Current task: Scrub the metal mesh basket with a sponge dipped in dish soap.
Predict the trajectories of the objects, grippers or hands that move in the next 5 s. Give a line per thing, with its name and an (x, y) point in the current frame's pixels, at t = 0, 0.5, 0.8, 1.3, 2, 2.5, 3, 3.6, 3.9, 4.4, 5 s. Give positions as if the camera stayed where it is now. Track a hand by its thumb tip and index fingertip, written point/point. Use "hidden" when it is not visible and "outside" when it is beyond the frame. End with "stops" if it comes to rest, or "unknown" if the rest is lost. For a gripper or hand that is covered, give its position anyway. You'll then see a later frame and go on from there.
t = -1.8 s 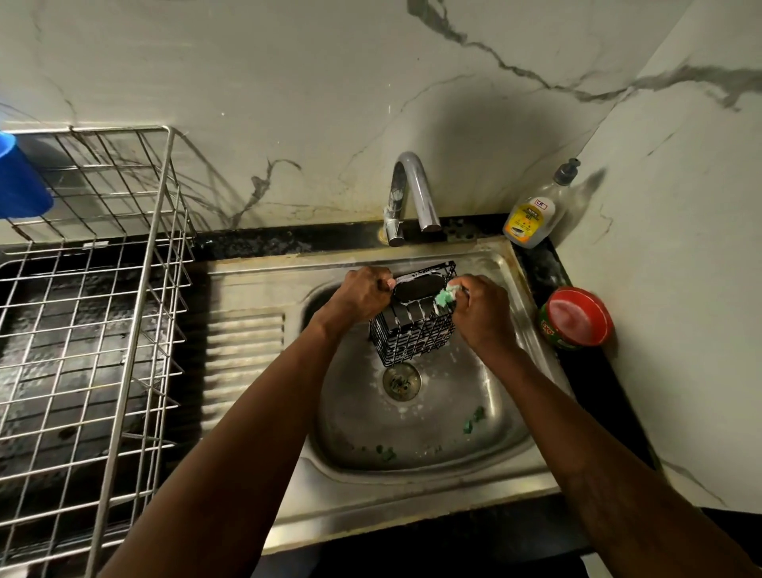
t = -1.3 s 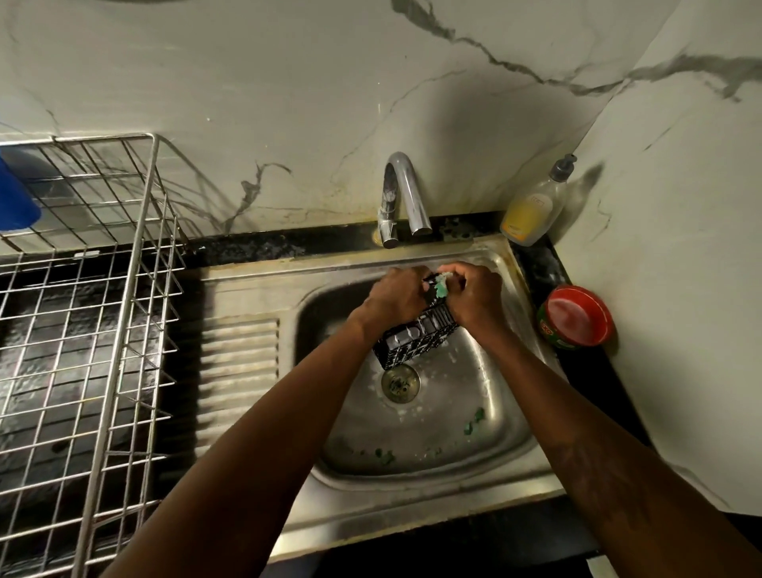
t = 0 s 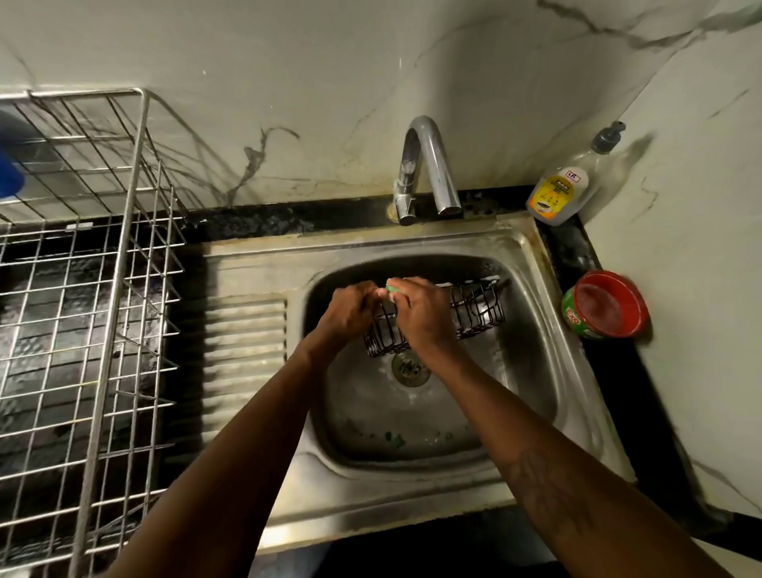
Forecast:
small green sponge: (392, 290) (484, 283) (391, 298) (393, 301) (395, 305) (417, 292) (423, 301) (462, 288) (462, 301) (479, 299) (485, 314)
left hand: (381, 290)/(374, 306) (372, 296)/(367, 312) (369, 292)/(368, 308) (364, 303)/(368, 310) (370, 299)/(367, 313) (370, 297)/(368, 310) (369, 295)/(366, 311) (371, 292)/(375, 295) (419, 302)/(429, 300) (420, 296)/(424, 303) (418, 285)/(419, 290)
right hand: (401, 292)/(394, 279) (485, 296)/(486, 276) (402, 305)/(393, 290) (385, 316)/(366, 312) (411, 303)/(396, 297) (437, 301)/(417, 288) (428, 303)/(421, 301) (478, 287)/(464, 279) (478, 318)/(459, 300) (496, 297)/(477, 287) (492, 318)/(483, 301)

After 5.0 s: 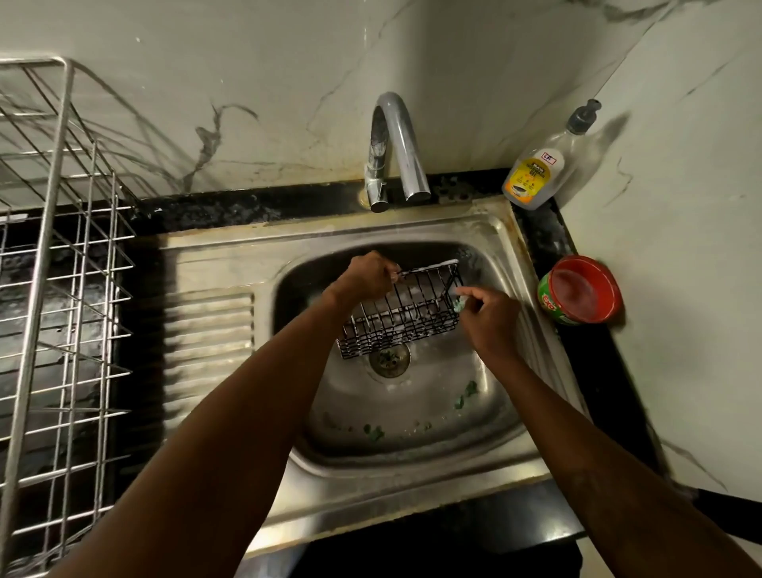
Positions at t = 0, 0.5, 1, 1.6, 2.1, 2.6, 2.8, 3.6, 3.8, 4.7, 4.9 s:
black wire mesh basket: (399, 310) (398, 306) (403, 315) (399, 352) (398, 353) stops
small green sponge: (461, 303) (461, 285) (454, 273) (439, 293) (441, 302) (443, 311) hidden hidden hidden (430, 351) (454, 346)
left hand: (392, 274)/(394, 279) (391, 267)/(387, 278) (367, 277)/(364, 290) (357, 331)/(349, 322) (346, 333)/(343, 329) stops
right hand: (469, 306)/(460, 289) (448, 288)/(450, 284) (440, 274)/(453, 274) (435, 297)/(442, 294) (352, 327)/(346, 327) (453, 319)/(448, 309) (376, 337)/(366, 334) (357, 364)/(349, 361) (388, 355)/(377, 353) (436, 355)/(431, 353) (445, 359)/(446, 354)

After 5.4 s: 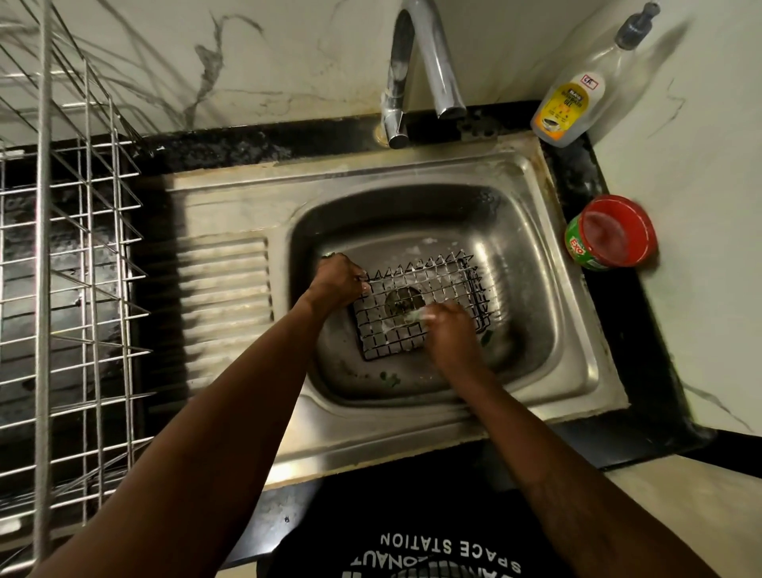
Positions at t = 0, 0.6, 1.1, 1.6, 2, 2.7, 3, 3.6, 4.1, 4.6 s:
small green sponge: (423, 316) (369, 347) (370, 343) (371, 339) (371, 336) (383, 347) (391, 277) (398, 280) (421, 325) (450, 320)
right hand: (432, 324)/(421, 316) (385, 354)/(373, 344) (376, 290)/(371, 295) (379, 288)/(369, 294) (389, 344)/(375, 338) (400, 347)/(386, 344) (394, 276)/(387, 277) (409, 275)/(404, 275) (435, 310)/(428, 308) (471, 322)/(458, 316)

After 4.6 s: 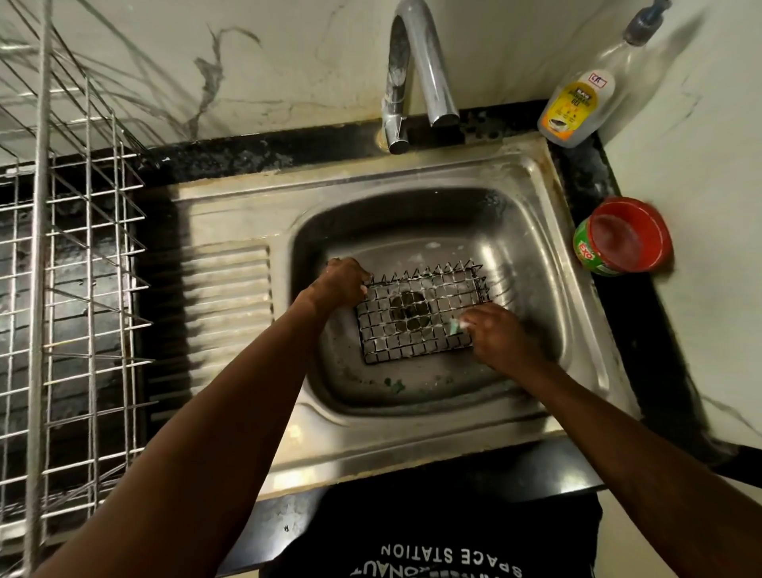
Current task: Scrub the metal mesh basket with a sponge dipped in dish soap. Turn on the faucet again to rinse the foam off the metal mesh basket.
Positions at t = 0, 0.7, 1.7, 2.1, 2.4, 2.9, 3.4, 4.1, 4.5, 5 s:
black wire mesh basket: (423, 313) (425, 313) (418, 314) (423, 313) (423, 313) (423, 313) (417, 308) (420, 281) (406, 272) (405, 277)
small green sponge: (456, 325) (484, 315) (465, 311) (495, 274) (596, 224) (603, 228) stops
left hand: (363, 283)/(370, 278) (371, 282)/(367, 286) (365, 285)/(360, 287) (408, 278)/(404, 271) (537, 243)/(531, 231) (404, 266)/(404, 272) (360, 264)/(355, 286) (349, 271)/(355, 274) unknown
right hand: (476, 328)/(463, 322) (501, 322)/(494, 310) (469, 330)/(472, 317) (512, 282)/(508, 281) (624, 232)/(623, 229) (523, 245)/(514, 235) (456, 249)/(472, 259) (477, 257)/(471, 256) (488, 269)/(485, 272) (453, 259)/(448, 259)

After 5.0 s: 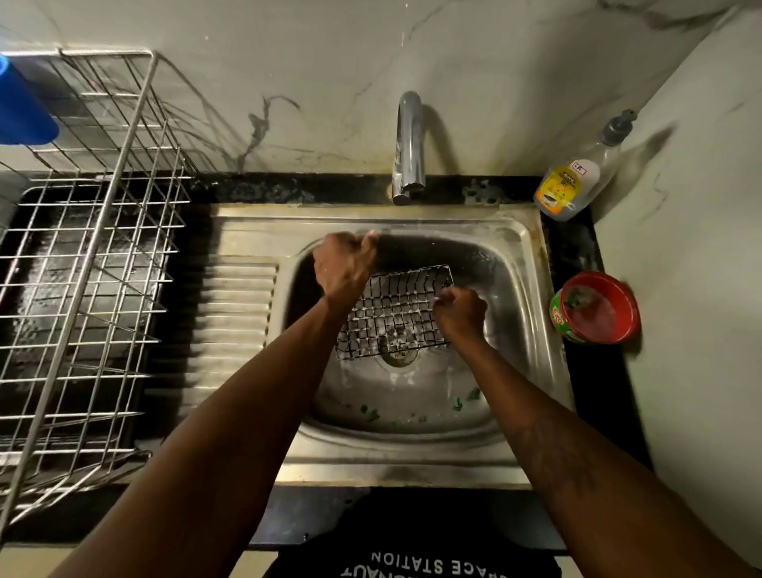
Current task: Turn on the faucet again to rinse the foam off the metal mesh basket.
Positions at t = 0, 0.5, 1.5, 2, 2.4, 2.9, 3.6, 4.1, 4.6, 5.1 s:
black wire mesh basket: (395, 312) (398, 313) (413, 325) (407, 329) (390, 337) (385, 338) (402, 330) (410, 329) (432, 334) (429, 334)
chrome faucet lever: (399, 191) (397, 184) (382, 200) stops
left hand: (374, 229)/(368, 254) (397, 186)/(390, 203) (388, 286)/(397, 287) (375, 291)/(381, 292) (356, 298)/(357, 305) (347, 297)/(351, 306) (364, 290)/(368, 298) (381, 284)/(384, 291) (395, 290)/(394, 290) (388, 282)/(387, 283)
right hand: (439, 303)/(434, 302) (429, 311)/(426, 308) (408, 291)/(400, 290) (410, 288)/(397, 292) (398, 296)/(379, 293) (404, 292)/(380, 288) (399, 288)/(392, 285) (410, 286)/(402, 290) (437, 290)/(422, 287) (437, 291)/(425, 285)

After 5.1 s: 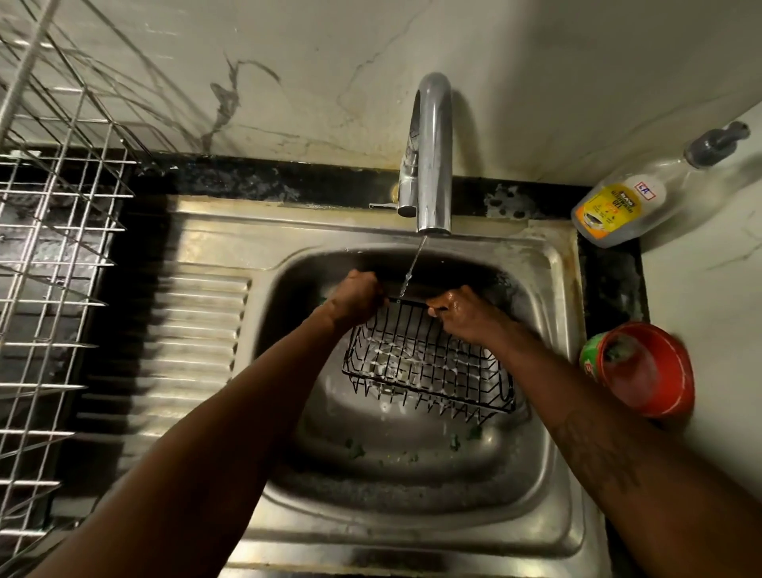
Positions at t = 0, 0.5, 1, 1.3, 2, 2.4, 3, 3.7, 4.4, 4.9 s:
black wire mesh basket: (429, 360) (431, 362) (416, 380) (423, 386) (419, 396) (420, 391) (409, 385) (395, 383) (376, 390) (385, 390)
left hand: (385, 298)/(383, 299) (392, 306)/(396, 309) (383, 300)/(381, 297) (393, 297)/(389, 299) (387, 325)/(387, 321) (405, 305)/(396, 301) (388, 308)/(391, 301) (386, 297)/(390, 296) (396, 305)/(396, 298) (396, 302)/(396, 299)
right hand: (442, 314)/(428, 304) (417, 307)/(408, 315) (412, 320)/(413, 321) (418, 319)/(420, 330) (428, 325)/(429, 324) (425, 309)/(427, 305) (421, 318)/(423, 310) (426, 307)/(406, 303) (423, 313)/(422, 311) (427, 307)/(435, 313)

